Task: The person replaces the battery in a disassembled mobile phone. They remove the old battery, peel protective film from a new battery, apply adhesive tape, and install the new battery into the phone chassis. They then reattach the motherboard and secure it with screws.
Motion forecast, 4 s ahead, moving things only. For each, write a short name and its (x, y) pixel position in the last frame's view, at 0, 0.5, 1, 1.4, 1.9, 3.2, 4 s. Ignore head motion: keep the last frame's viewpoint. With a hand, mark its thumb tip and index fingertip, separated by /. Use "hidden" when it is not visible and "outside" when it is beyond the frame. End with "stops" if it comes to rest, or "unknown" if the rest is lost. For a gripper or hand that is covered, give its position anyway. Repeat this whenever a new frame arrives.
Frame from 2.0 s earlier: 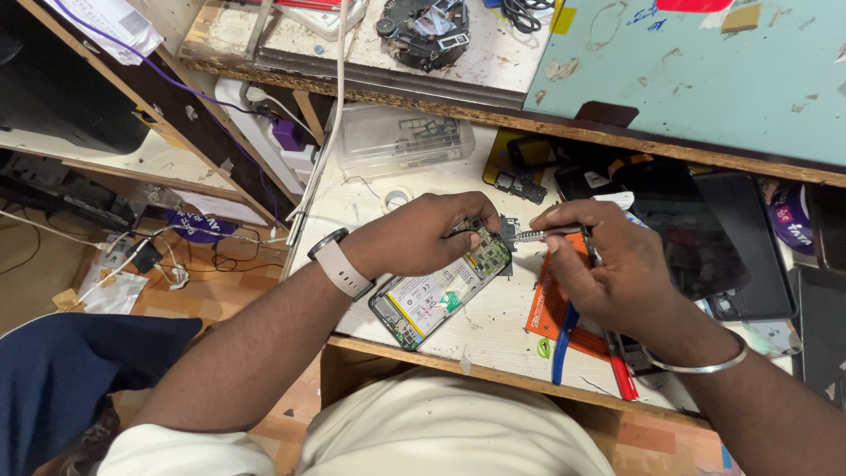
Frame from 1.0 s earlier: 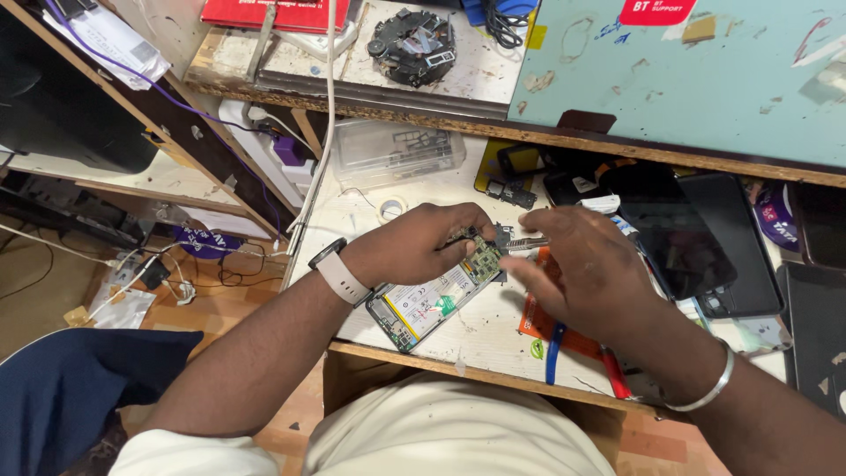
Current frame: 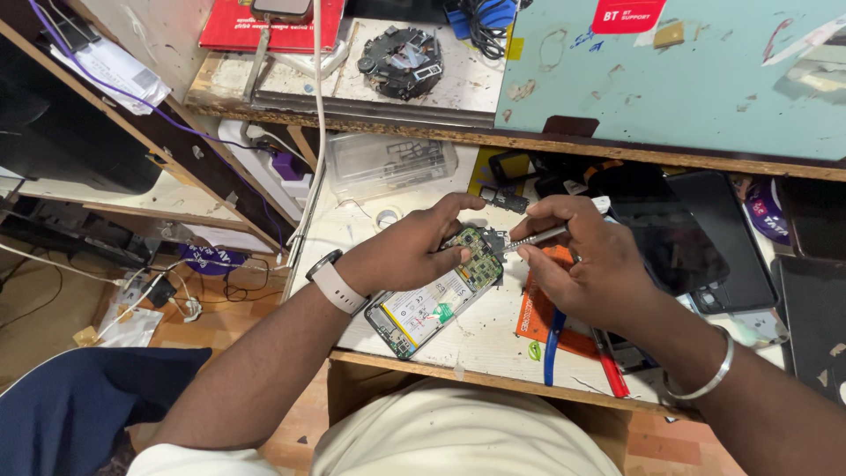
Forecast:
opened phone with exposed battery: (435, 296) (435, 296) (443, 299) (441, 300) (422, 241) (417, 235) (436, 327)
silver precision screwdriver: (543, 235) (542, 236) (539, 229) (547, 226) (572, 199) (626, 221) (586, 241)
left hand: (467, 255)/(480, 205) (468, 255)/(482, 206) (476, 263)/(496, 216) (476, 264)/(497, 245) (426, 185)/(437, 165) (419, 182)/(422, 159) (465, 275)/(480, 255)
right hand: (524, 252)/(537, 208) (523, 253)/(534, 212) (530, 240)/(547, 205) (540, 236)/(558, 193) (556, 212)/(552, 199) (618, 231)/(630, 229) (562, 225)/(578, 224)

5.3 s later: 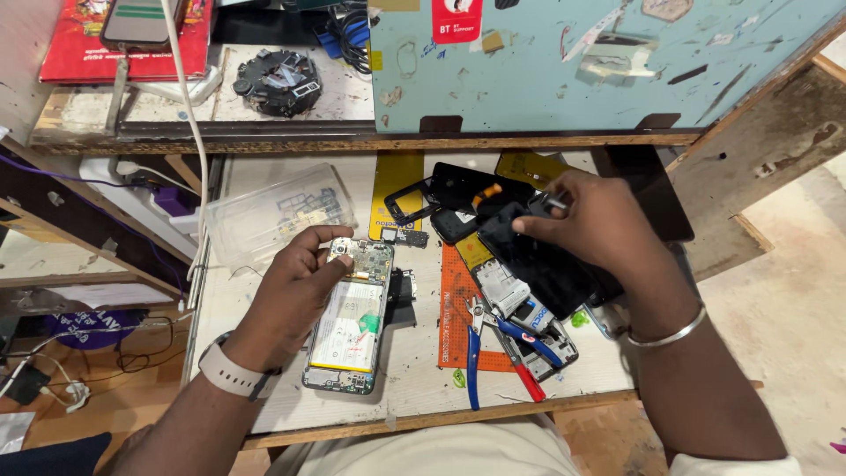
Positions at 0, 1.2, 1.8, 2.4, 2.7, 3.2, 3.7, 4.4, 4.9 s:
silver precision screwdriver: (555, 202) (599, 201) (650, 288) (629, 304) (627, 304) (664, 349) (758, 409) (490, 258) (494, 242)
grey-blue phone back cover: (608, 317) (608, 317) (608, 317) (604, 292) (600, 297) (627, 314) (683, 355) (445, 254) (440, 249)
black phone case: hidden (582, 234) (603, 232) stops
right hand: (523, 223)/(554, 191) (598, 212)/(599, 204) (612, 313)/(647, 284) (582, 333)/(641, 288) (586, 339)/(635, 303) (629, 372)/(689, 356) (695, 429)/(752, 376) (483, 300)/(493, 242) (483, 288)/(493, 229)

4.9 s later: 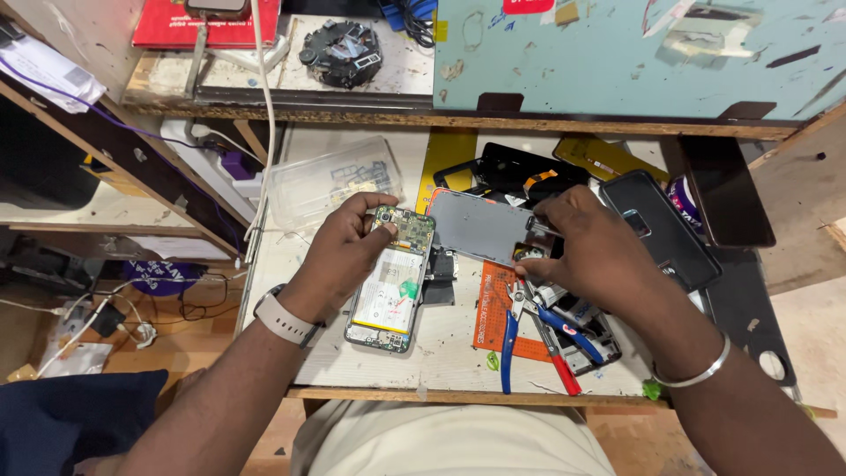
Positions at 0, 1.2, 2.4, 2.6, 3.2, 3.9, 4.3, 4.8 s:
opened phone with exposed battery: (393, 280) (389, 275) (389, 258) (392, 254) (390, 253) (387, 260) (388, 259) (359, 238)
silver precision screwdriver: (542, 229) (548, 246) (508, 266) (550, 225) (537, 249) (625, 194) (619, 183) (524, 250)
grey-blue phone back cover: (486, 229) (491, 229) (588, 195) (588, 195) (588, 195) (600, 201) (542, 197) (557, 155)
hollow phone mid-frame: (484, 259) (478, 262) (465, 241) (497, 203) (483, 237) (476, 230) stops
left hand: (397, 229)/(400, 205) (390, 221)/(397, 199) (374, 208)/(370, 184) (370, 208)/(361, 181) (371, 212)/(361, 184) (366, 216)/(361, 189) (365, 214)/(359, 189) (328, 192)/(316, 167)
right hand: (525, 274)/(542, 215) (548, 258)/(542, 221) (514, 276)/(510, 260) (549, 238)/(545, 221) (514, 250)/(524, 259) (593, 251)/(619, 178) (573, 211)/(614, 204) (507, 272)/(521, 249)

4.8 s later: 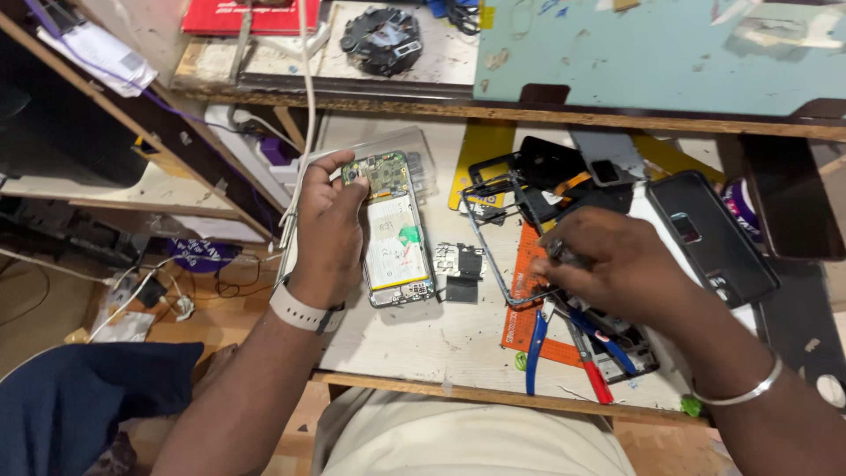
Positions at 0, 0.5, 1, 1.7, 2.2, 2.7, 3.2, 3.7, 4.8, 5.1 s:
opened phone with exposed battery: (391, 230) (401, 229) (433, 252) (459, 288) (458, 289) (452, 283) (451, 283) (436, 261) (459, 259) (457, 260)
silver precision screwdriver: (560, 251) (458, 261) (547, 214) (504, 206) (504, 213) (516, 204) (511, 206) (558, 214) (450, 332) (437, 340)
hollow phone mid-frame: (508, 238) (508, 238) (508, 238) (508, 238) (508, 238) (508, 238) (508, 238) (513, 229) (457, 253) (455, 257)
black motherboard cover plate: (459, 270) (457, 269) (507, 246) (463, 239) (463, 239) (460, 236) (459, 236) (435, 217) (447, 212) (449, 213)
left hand: (362, 182)/(351, 156) (375, 183)/(369, 153) (422, 208)/(422, 184) (440, 230)/(453, 202) (443, 229)/(454, 206) (441, 224)/(451, 198) (449, 237)/(460, 208) (438, 228)/(433, 190) (393, 174)/(423, 176) (418, 195)/(426, 178)
right hand: (541, 272)/(557, 250) (468, 280)/(461, 239) (515, 247)/(514, 241) (472, 223)/(473, 224) (470, 223)/(494, 219) (481, 225)/(486, 224) (481, 231)/(479, 223) (513, 250)/(527, 217) (460, 350)/(451, 322) (453, 352)/(437, 324)

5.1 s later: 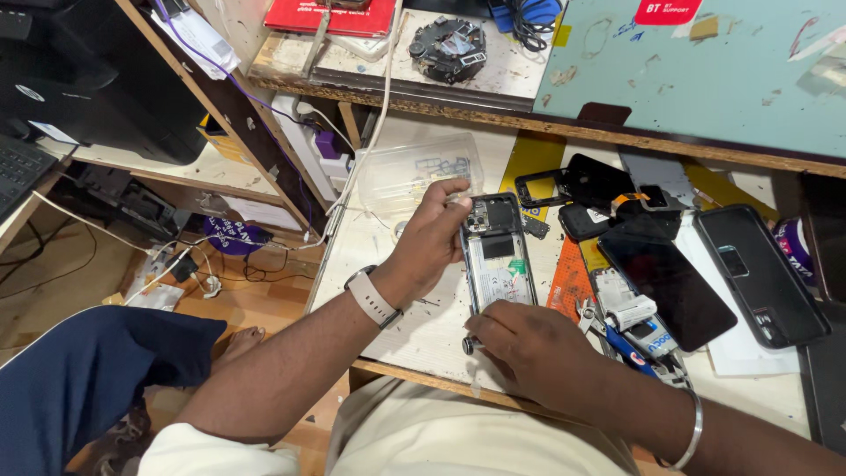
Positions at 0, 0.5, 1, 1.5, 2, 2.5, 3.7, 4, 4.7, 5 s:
opened phone with exposed battery: (497, 268) (496, 266) (508, 283) (513, 295) (516, 280) (506, 267) (515, 194) (515, 190) (518, 194) (521, 212)
silver precision screwdriver: (471, 344) (479, 333) (571, 222) (586, 222) (597, 225) (586, 240) (613, 238) (590, 244) (604, 235) (567, 274)
hollow phone mid-frame: (500, 264) (497, 262) (509, 280) (513, 294) (516, 280) (506, 267) (515, 194) (516, 190) (518, 194) (521, 215)
black motherboard cover plate: (493, 222) (491, 219) (514, 239) (522, 250) (522, 232) (510, 219) (475, 163) (472, 166) (476, 175) (486, 193)
left hand: (466, 201)/(473, 186) (467, 209)/(480, 191) (486, 224)/(501, 206) (497, 235)/(514, 203) (490, 222)/(501, 241) (479, 210)/(489, 231) (449, 184)/(461, 185) (450, 187)/(461, 186) (449, 184)/(470, 192) (458, 195)/(468, 176)
right hand: (485, 357)/(473, 328) (480, 350)/(478, 307) (543, 221)/(539, 230) (547, 228)/(545, 240) (558, 234)/(554, 242) (546, 250)/(542, 260) (568, 245)/(572, 246) (557, 254)/(556, 258) (562, 250)/(580, 226) (553, 275)/(558, 235)

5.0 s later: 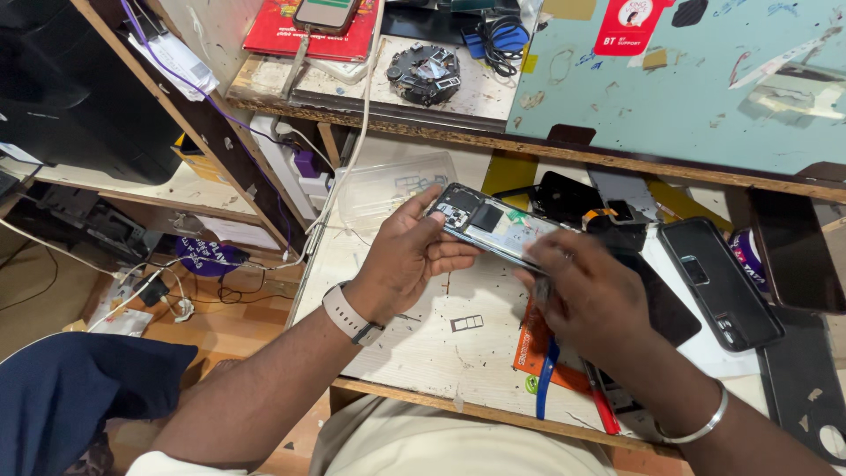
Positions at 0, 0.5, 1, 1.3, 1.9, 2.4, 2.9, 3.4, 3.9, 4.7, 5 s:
opened phone with exposed battery: (497, 229) (499, 240) (497, 263) (494, 267) (499, 255) (499, 268) (511, 272) (516, 271) (513, 290) (513, 282) (493, 276)
silver precision screwdriver: (542, 287) (588, 285) (551, 299) (544, 303) (568, 293) (570, 317) (575, 324) (609, 311) (581, 335) (554, 314) (560, 286)
hollow phone mid-frame: (497, 231) (499, 236) (497, 256) (494, 260) (499, 248) (499, 262) (511, 266) (516, 263) (513, 290) (513, 282) (493, 270)
left hand: (436, 213)/(445, 194) (459, 238)/(445, 203) (469, 250)/(472, 239) (470, 256)/(474, 245) (472, 256)/(467, 228) (478, 275)/(482, 245) (481, 275)/(482, 256) (481, 273)/(481, 251) (499, 301)/(503, 282) (497, 297)/(497, 282) (468, 275)/(466, 266)
right hand: (529, 288)/(532, 250) (547, 256)/(559, 243) (519, 275)/(530, 256) (514, 281)/(525, 257) (522, 269)/(530, 253) (524, 279)/(530, 250) (532, 280)/(536, 260) (546, 277)/(552, 257) (523, 304)/(528, 282) (516, 295)/(521, 274) (522, 282)/(527, 265)

